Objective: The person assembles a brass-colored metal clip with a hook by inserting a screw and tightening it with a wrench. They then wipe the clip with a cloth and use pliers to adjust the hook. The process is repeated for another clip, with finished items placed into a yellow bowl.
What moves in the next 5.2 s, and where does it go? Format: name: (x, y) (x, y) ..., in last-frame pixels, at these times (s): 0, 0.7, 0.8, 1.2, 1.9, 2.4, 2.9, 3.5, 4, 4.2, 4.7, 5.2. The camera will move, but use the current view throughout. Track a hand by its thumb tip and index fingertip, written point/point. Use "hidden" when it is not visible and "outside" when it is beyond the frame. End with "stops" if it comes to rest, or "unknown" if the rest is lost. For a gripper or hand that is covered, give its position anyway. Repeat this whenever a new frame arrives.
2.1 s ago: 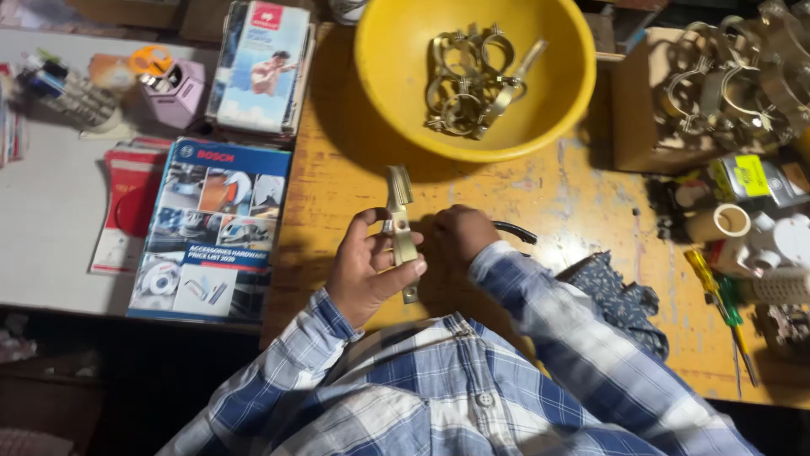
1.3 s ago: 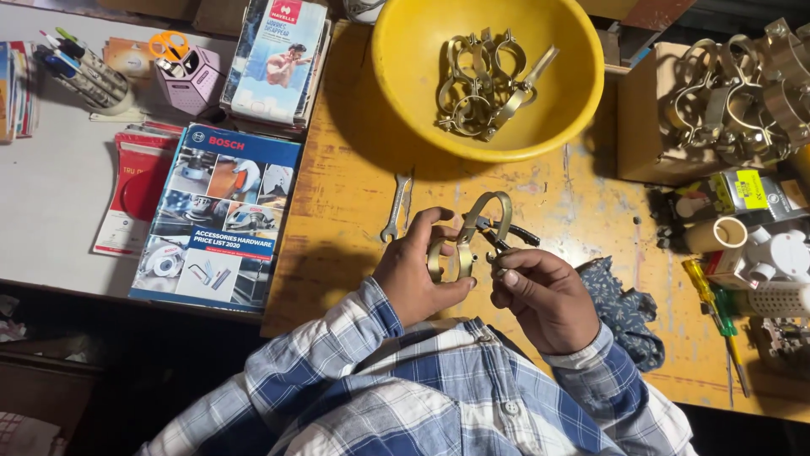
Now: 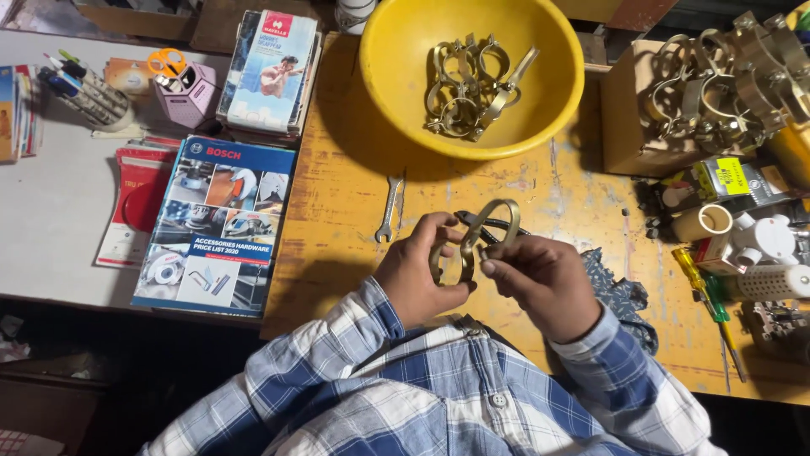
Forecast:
brass hook clamp: (471, 243) (463, 251) (431, 235) (397, 219) (423, 197) (442, 203) (440, 215) (466, 243) (470, 224) (432, 220) (418, 237) (443, 254)
small hex nut: hidden hidden (522, 245) (423, 241) stops
small metal screw: hidden hidden hidden hidden (458, 266) hidden hidden (476, 212) (475, 219) (441, 220) (425, 232) (450, 251)
left hand: (470, 287)/(452, 221) (465, 294)/(448, 223) (441, 275)/(419, 215) (404, 257)/(388, 200) (438, 224)/(416, 186) (460, 235)/(440, 196) (447, 240)/(438, 210) (459, 264)/(472, 248) (461, 227)/(471, 242) (427, 209)/(444, 224) (409, 217)/(432, 222) (433, 241)/(450, 238)
right hand: (490, 268)/(488, 259) (522, 239)/(517, 250) (524, 248)/(522, 257) (444, 273)/(439, 261) (459, 278)/(461, 264) (447, 280)/(453, 269) (471, 270)/(475, 271) (485, 212)/(489, 227) (480, 217)/(484, 231) (500, 218)/(497, 217) (479, 255)/(485, 252) (481, 261)/(479, 242)

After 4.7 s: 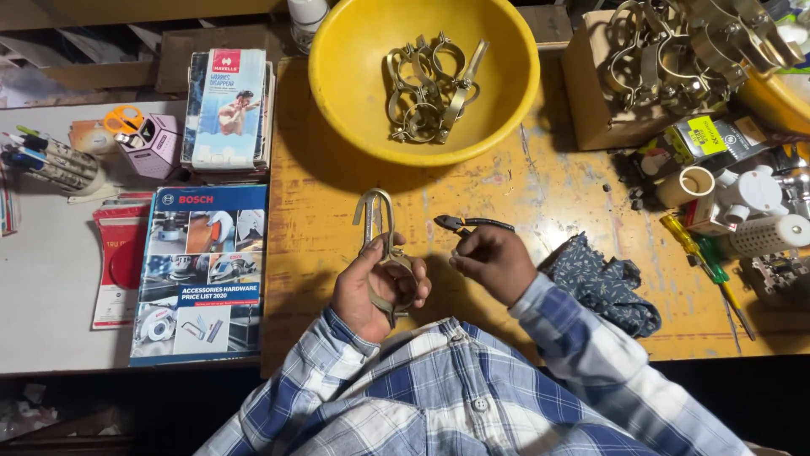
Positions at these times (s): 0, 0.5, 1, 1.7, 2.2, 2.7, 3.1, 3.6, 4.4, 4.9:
brass hook clamp: (387, 260) (414, 272) (419, 272) (423, 274) (429, 272) (432, 277) (432, 277) stops
small hex nut: (453, 257) (443, 265) (427, 265) (431, 271) (438, 272) (437, 276) (437, 280) (444, 280) stops
small metal screw: (394, 253) (420, 269) (421, 266) hidden hidden hidden hidden hidden hidden hidden
left hand: (374, 242)/(399, 242) (401, 261)/(419, 255) (404, 257)/(419, 255) (409, 261)/(420, 265) (416, 261)/(424, 264) (419, 266)/(429, 268) (421, 267)/(430, 271) (421, 268)/(427, 270) stops
right hand: (456, 263)/(461, 259) (450, 274)/(445, 255) (438, 275)/(437, 272) (438, 279)/(442, 270) (442, 271)/(442, 270) (445, 277)/(444, 279) (439, 284)/(443, 283) (436, 289)/(448, 279) (442, 289)/(451, 280) (439, 296)/(450, 283)

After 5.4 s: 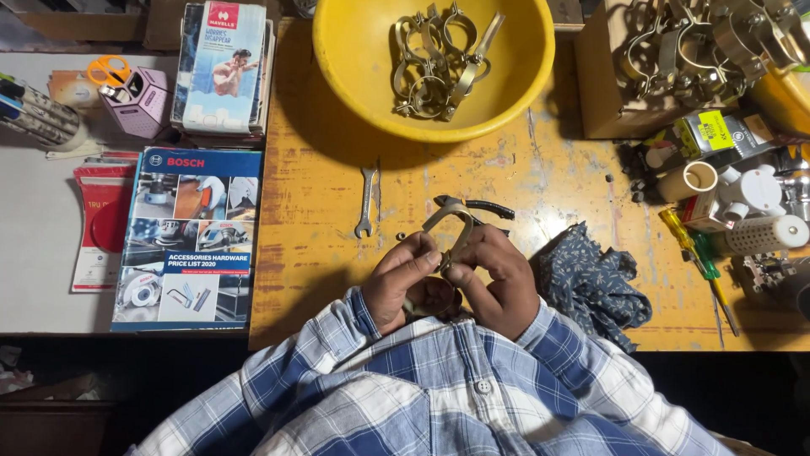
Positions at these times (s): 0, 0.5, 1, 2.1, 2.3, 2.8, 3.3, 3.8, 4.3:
brass hook clamp: (443, 258) (447, 262) (446, 264) (443, 264) (442, 264) (442, 263) (441, 264) (415, 258) (324, 257)
left hand: (431, 254)/(436, 254) (434, 259)/(437, 257) (434, 261)/(438, 261) (434, 260)/(437, 260) (431, 259)/(431, 261) (432, 256)/(432, 258) (431, 254)/(436, 258) (399, 247)/(412, 245) (292, 238)/(338, 239)
right hand: (452, 270)/(458, 267) (449, 278)/(459, 271) (448, 279)/(455, 273) (455, 271)/(455, 270) (456, 269)/(457, 268) (452, 270)/(455, 270) (449, 276)/(449, 267) (453, 264)/(451, 244) (406, 251)/(399, 230)

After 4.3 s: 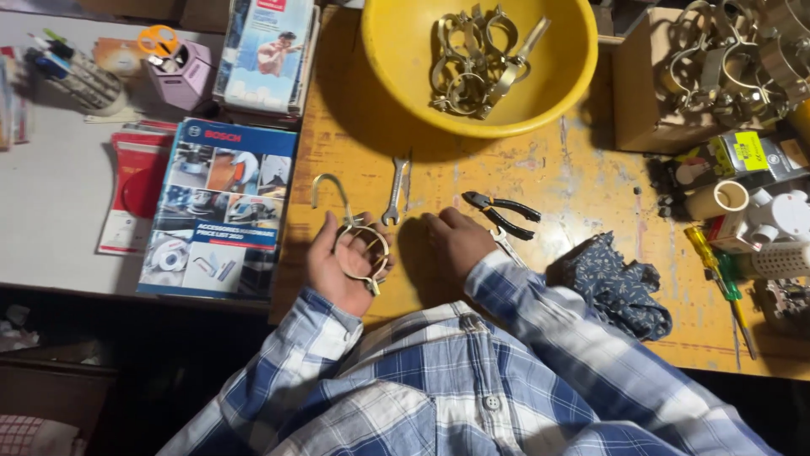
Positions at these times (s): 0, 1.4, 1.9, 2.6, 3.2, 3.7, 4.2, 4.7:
brass hook clamp: (353, 236) (419, 198) (425, 195) (430, 193) (427, 190) (431, 192) (437, 191) (413, 226)
small metal screw: (351, 223) (424, 192) (429, 189) (434, 188) (431, 184) (436, 185) (442, 182) (417, 213)
left hand: (325, 213)/(368, 219) (399, 192)/(441, 196) (404, 189)/(444, 195) (409, 186)/(453, 197) (407, 183)/(450, 192) (410, 184)/(452, 192) (420, 183)/(453, 187) (401, 212)/(429, 221)
right hand: (433, 240)/(427, 218) (445, 268)/(453, 262) (443, 269)/(449, 262) (447, 267)/(447, 261) (455, 272)/(457, 269) (451, 263)/(450, 251) (467, 258)/(465, 247) (518, 265)/(524, 262)

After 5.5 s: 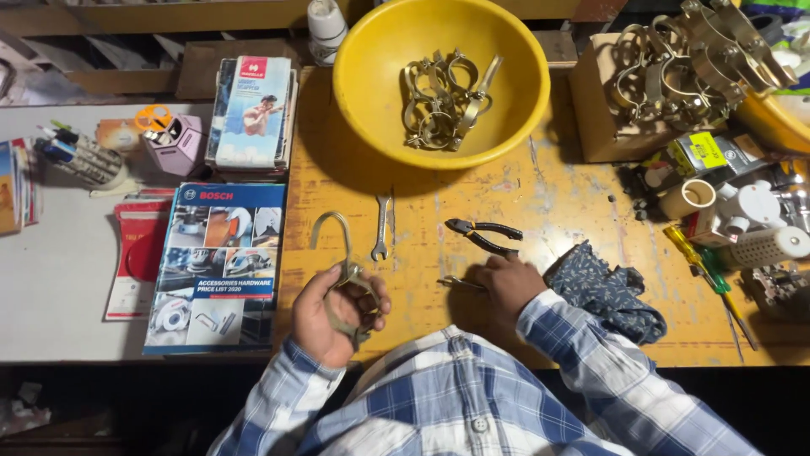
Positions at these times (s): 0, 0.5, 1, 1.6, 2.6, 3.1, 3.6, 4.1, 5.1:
brass hook clamp: (348, 281) (338, 304) (377, 293) (391, 266) (343, 280) (418, 283) (455, 292) (451, 306) (370, 301)
shiny silver wrench: (471, 284) (480, 291) (480, 291) (480, 291) (477, 273) (500, 281) (485, 278) (485, 293) (472, 280)
left hand: (332, 268)/(362, 278) (327, 295)/(355, 302) (367, 287)/(391, 298) (379, 253)/(408, 265) (330, 269)/(359, 278) (406, 266)/(431, 284) (447, 278)/(461, 290) (446, 291)/(448, 304) (352, 288)/(376, 296)
right hand: (483, 293)/(469, 277) (506, 313)/(508, 282) (580, 270)/(576, 255) (520, 266)/(522, 259) (477, 272)/(469, 260) (517, 294)/(512, 288) (530, 292)/(502, 270) (521, 293)/(510, 285) (408, 244)/(392, 234)

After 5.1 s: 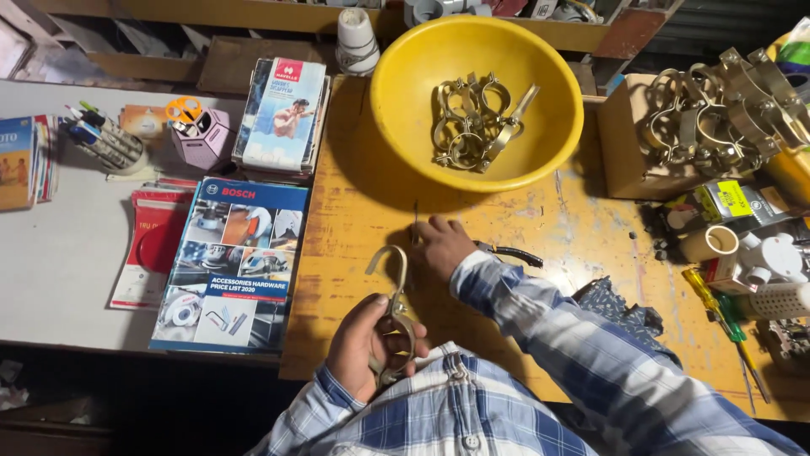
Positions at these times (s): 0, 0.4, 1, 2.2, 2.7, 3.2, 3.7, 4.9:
brass hook clamp: (394, 312) (405, 313) (433, 299) (480, 307) (478, 316) (481, 311) (485, 309) (496, 319)
dull grey steel wrench: (416, 241) (418, 239) (486, 284) (520, 303) (521, 308) (526, 312) (549, 310) (565, 318)
left hand: (377, 298)/(399, 307) (390, 295)/(414, 311) (425, 282)/(431, 294) (474, 292)/(474, 309) (474, 299)/(476, 315) (475, 291)/(481, 309) (481, 293)/(480, 310) (494, 304)/(492, 321)
right hand: (427, 255)/(411, 244) (424, 277)/(417, 264) (509, 289)/(499, 282) (529, 329)/(518, 311) (537, 313)/(533, 306) (531, 317)/(533, 313) (569, 323)/(562, 310) (579, 318)/(575, 307)

